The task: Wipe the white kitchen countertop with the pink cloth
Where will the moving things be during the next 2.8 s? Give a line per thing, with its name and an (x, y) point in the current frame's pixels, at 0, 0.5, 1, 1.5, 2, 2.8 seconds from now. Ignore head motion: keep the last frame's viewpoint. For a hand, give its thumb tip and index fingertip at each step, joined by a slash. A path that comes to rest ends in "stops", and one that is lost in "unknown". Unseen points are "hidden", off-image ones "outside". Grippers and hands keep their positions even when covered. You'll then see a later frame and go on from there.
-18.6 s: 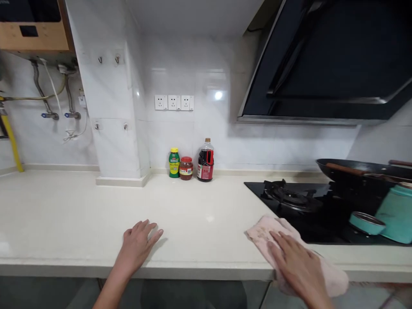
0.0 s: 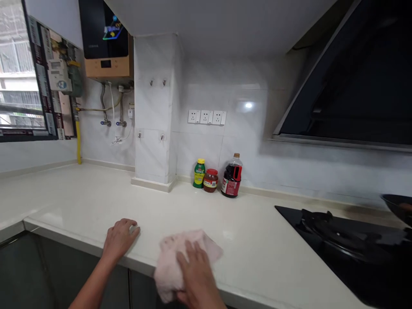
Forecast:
pink cloth: (183, 259) (211, 273) (254, 281) (152, 244) (208, 258) (184, 258)
left hand: (136, 229)/(136, 227) (136, 228)/(136, 227) (137, 229)/(137, 227) (136, 229)/(137, 226) (136, 229)/(137, 226) (173, 239)/(174, 231)
right hand: (185, 302)/(177, 258) outside/(210, 275) (262, 306)/(254, 277) (152, 254)/(156, 239) (209, 268)/(207, 252) (175, 280)/(178, 259)

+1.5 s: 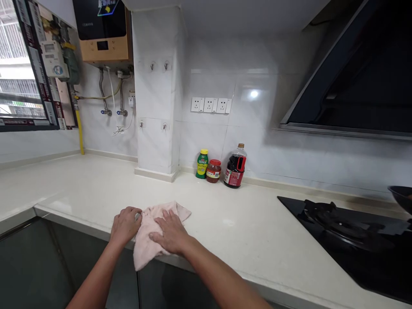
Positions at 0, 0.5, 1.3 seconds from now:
pink cloth: (156, 230) (211, 243) (187, 242)
left hand: (140, 216)/(141, 213) (141, 216)/(141, 214) (176, 226)/(178, 218)
right hand: (157, 239)/(160, 225) (211, 252)/(209, 238) (180, 262)/(182, 244)

